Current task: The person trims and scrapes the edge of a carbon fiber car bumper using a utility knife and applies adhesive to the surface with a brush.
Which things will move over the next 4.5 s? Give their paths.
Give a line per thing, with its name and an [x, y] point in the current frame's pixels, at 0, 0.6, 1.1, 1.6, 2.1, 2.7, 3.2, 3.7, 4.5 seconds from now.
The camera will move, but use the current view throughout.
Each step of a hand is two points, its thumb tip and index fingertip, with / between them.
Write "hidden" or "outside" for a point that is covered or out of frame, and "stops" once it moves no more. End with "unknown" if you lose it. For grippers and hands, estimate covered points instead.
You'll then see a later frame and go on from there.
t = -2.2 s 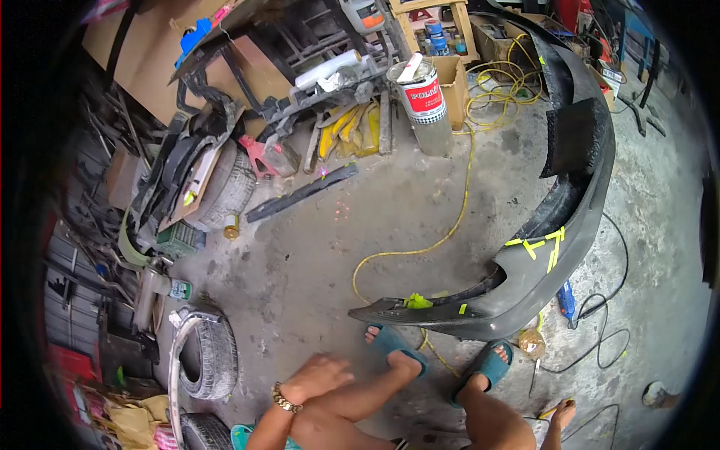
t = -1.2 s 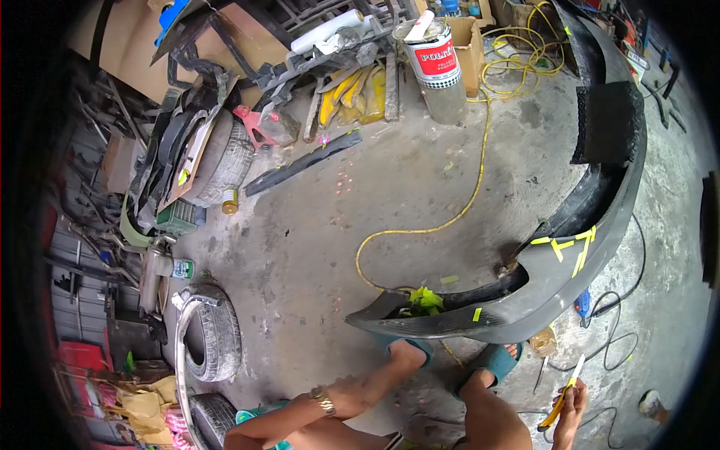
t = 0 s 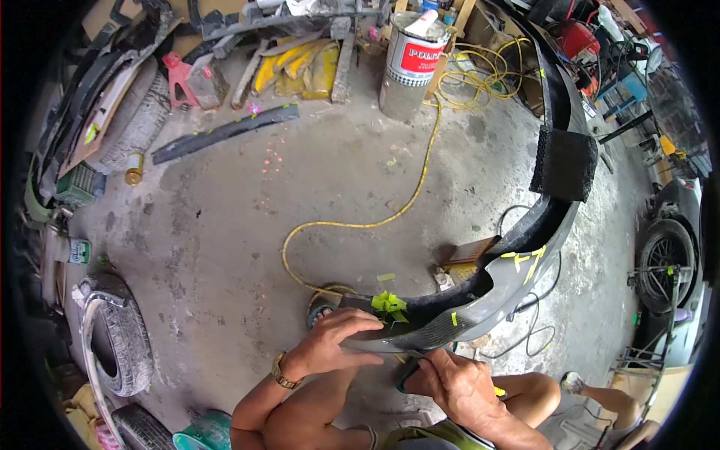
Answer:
yellow utility knife: [472, 379] [438, 390] [456, 376] [468, 372] [466, 376] [474, 363] [479, 354] [467, 374] [475, 372]
right hand: [422, 366]/[431, 368] [421, 360]/[416, 368] [432, 366]/[435, 360] [416, 357]/[427, 357] [405, 349]/[421, 352] unknown

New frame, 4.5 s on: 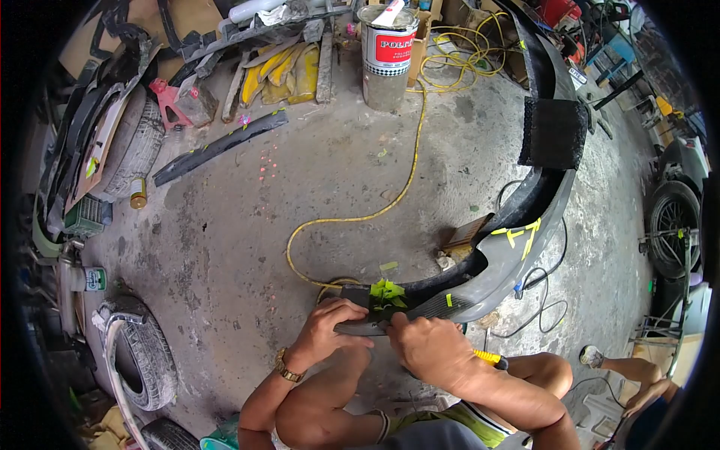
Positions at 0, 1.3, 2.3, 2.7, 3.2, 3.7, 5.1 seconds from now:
yellow utility knife: [466, 352] [573, 362] [503, 361] [480, 359] [485, 348] [497, 371] [492, 355]
small white rag: [444, 261] hidden hidden [469, 315] [478, 313] hidden hidden
left hand: [371, 339]/[362, 314] [333, 388]/[324, 367] [450, 307]/[446, 306] [451, 317]/[450, 311] [459, 320]/[457, 316] [436, 307]/[430, 300] [426, 370]/[427, 357]
right hand: [390, 332]/[402, 330] [582, 330]/[581, 328] [482, 336]/[480, 335] [463, 329]/[468, 326] [466, 336]/[467, 330] [501, 344]/[500, 343] [495, 338]/[496, 330]

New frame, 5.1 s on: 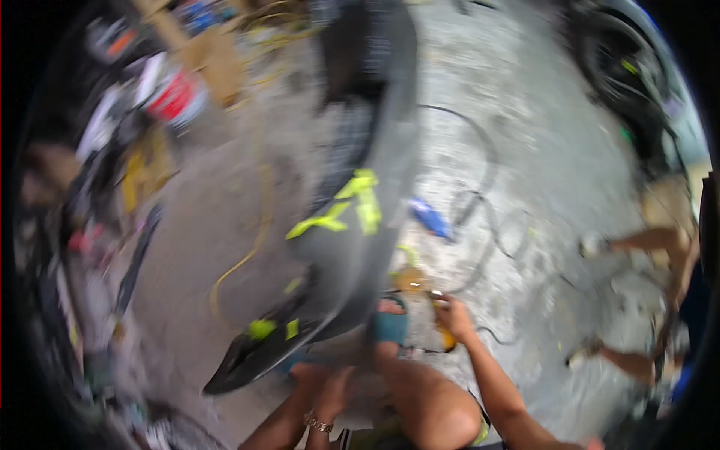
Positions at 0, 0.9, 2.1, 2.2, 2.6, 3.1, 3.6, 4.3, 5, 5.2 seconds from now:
yellow utility knife: [443, 326] [298, 377] [262, 406] [263, 406] [251, 396] [265, 411] stops
left hand: [357, 380]/[354, 366] [228, 402]/[205, 374] [230, 395]/[218, 379] stops
right hand: [436, 306]/[436, 296] [286, 381]/[285, 369] [221, 390]/[228, 386] [224, 390]/[227, 386] [219, 390]/[222, 383] [228, 391]/[231, 387] [223, 392]/[231, 388] [224, 391]/[231, 385] [223, 393]/[227, 390] [227, 394]/[226, 391]

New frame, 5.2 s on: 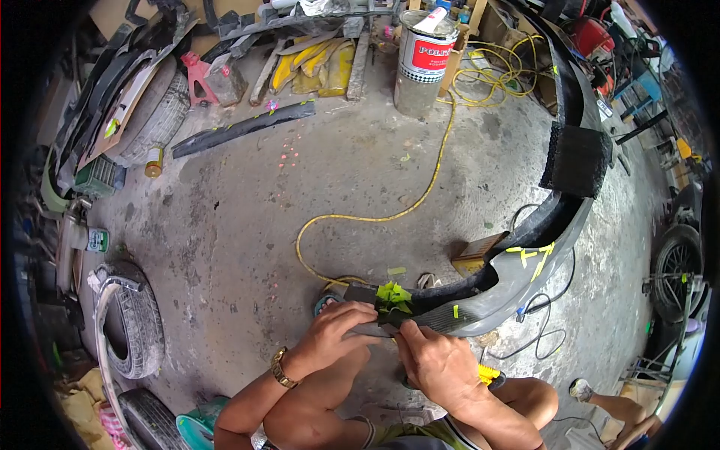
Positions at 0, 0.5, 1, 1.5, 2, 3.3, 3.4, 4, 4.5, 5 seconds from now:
yellow utility knife: [469, 367] [469, 365] [470, 364] [483, 358] [490, 357] [476, 356] [477, 356] [582, 371] [491, 361] [482, 366]
left hand: [374, 339]/[373, 318] [374, 339]/[373, 317] [375, 339]/[373, 318] [376, 339]/[373, 318] [379, 340]/[371, 317] [377, 342]/[370, 316] [377, 342]/[371, 317] [362, 336]/[361, 313] [281, 309]/[270, 271] unknown
right hand: [403, 341]/[412, 339] [405, 342]/[410, 338] [400, 340]/[412, 337] [441, 351]/[448, 346] [440, 342]/[450, 340] [419, 342]/[420, 331] [420, 342]/[421, 330] [584, 350]/[585, 340] [491, 348]/[492, 340] [485, 348]/[486, 334]

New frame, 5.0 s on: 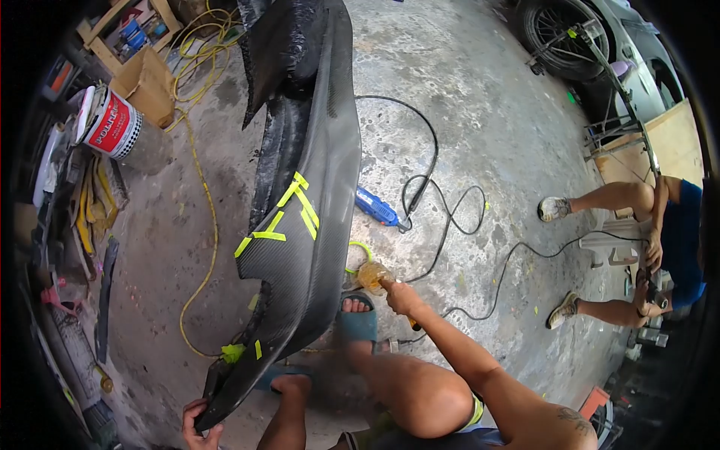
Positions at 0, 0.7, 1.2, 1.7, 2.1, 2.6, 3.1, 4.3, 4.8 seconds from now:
yellow utility knife: [404, 307] [444, 295] [365, 382] [235, 434] [234, 436] [244, 445] [245, 443] [242, 442] [229, 444]
right hand: [390, 290]/[380, 275] [433, 291]/[428, 276] [323, 349]/[323, 342] [215, 423]/[214, 421] [211, 423]/[211, 418] [221, 429]/[216, 426] [216, 424]/[216, 420] [210, 424]/[212, 420] [210, 430]/[202, 427]

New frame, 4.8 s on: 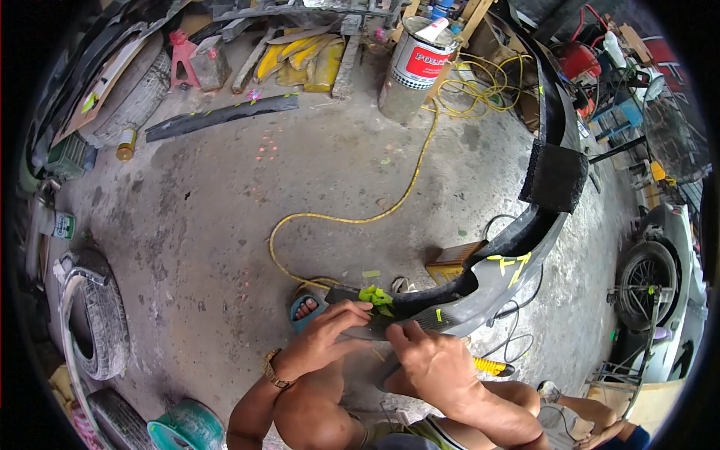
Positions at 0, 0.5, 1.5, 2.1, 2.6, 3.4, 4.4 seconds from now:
yellow utility knife: [470, 362] [464, 376] [498, 379] [515, 358] [531, 342] [495, 364] [459, 368]
left hand: [365, 344]/[366, 323] [371, 344]/[369, 326] [370, 353]/[372, 306] [358, 353]/[358, 306] [364, 350]/[370, 305] [367, 340]/[366, 304] [351, 340]/[362, 301]
right hand: [402, 345]/[403, 337] [420, 357]/[430, 350] [498, 376]/[495, 375] [514, 353]/[509, 351] [544, 324]/[541, 319] [494, 361]/[498, 352] [462, 350]/[462, 342]

